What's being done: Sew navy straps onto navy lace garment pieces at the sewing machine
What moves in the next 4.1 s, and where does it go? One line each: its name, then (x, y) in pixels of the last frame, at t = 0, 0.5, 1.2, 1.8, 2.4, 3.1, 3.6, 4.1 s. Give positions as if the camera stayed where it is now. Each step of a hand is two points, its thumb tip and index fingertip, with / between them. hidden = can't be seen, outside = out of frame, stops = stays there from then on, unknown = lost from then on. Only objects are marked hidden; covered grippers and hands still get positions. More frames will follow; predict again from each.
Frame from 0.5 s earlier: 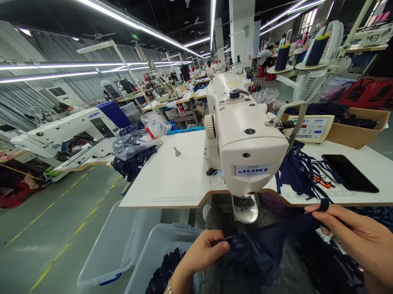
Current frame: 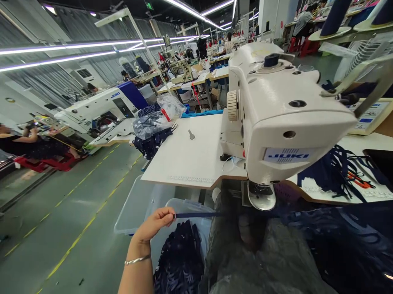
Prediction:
navy lace garment piece with straps: (289, 229) (292, 227) (267, 226) (271, 230) (270, 234) (270, 232) (274, 237) (277, 237)
left hand: (175, 214)/(173, 219) (186, 182)/(187, 183) (260, 209)/(264, 208) (268, 215)/(268, 215) (266, 220)/(266, 223) (273, 223)/(269, 221) (278, 235)/(274, 231) (279, 232)/(275, 222)

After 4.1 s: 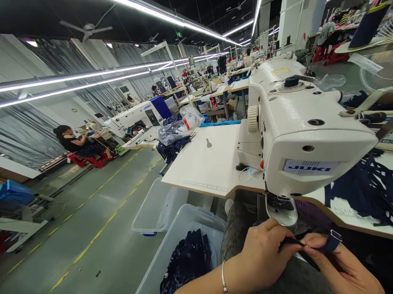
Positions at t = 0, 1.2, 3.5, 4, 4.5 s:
navy lace garment piece with straps: (301, 257) (302, 248) hidden hidden (300, 250)
left hand: (303, 251)/(298, 239) (293, 239)/(296, 231) unknown

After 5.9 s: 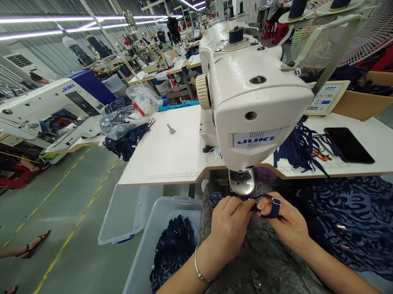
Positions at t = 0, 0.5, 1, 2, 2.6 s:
navy lace garment piece with straps: (257, 209) (255, 209) (245, 194) (242, 183) (241, 181)
left hand: (251, 208)/(255, 202) (250, 206)/(254, 206) (244, 189)/(243, 188) (247, 194)/(249, 182) (249, 192)/(247, 177)
right hand: (259, 210)/(259, 216) (257, 211)/(257, 209) (248, 183)/(249, 184) (247, 164)/(245, 167) (245, 162)/(239, 157)

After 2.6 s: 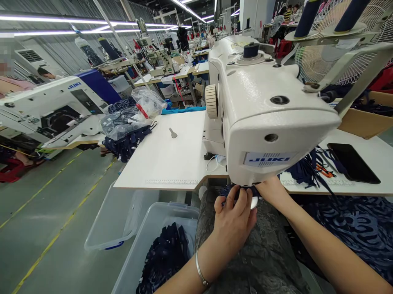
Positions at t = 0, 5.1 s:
navy lace garment piece with straps: (244, 194) (255, 245)
left hand: (252, 208)/(251, 191) (255, 229)/(253, 229)

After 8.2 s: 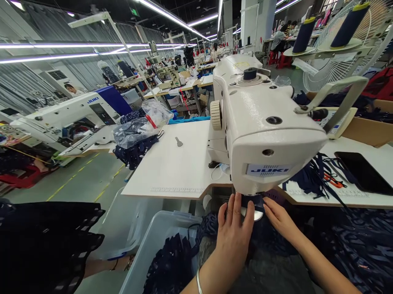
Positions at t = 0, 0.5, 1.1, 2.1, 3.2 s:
navy lace garment piece with straps: (261, 229) (272, 227) (263, 232) (263, 224) (197, 250)
left hand: (247, 217)/(251, 203) (239, 218)/(243, 214) (244, 225)/(255, 212) (242, 220)/(250, 204) (249, 234)/(254, 219)
right hand: (261, 204)/(259, 208) (291, 214)/(288, 219) (254, 199)/(258, 204) (259, 190)/(258, 191) unknown

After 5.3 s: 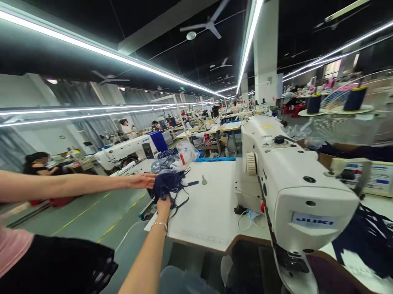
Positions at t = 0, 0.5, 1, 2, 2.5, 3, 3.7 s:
dark navy garment piece with straps: hidden (260, 260) outside outside outside outside outside

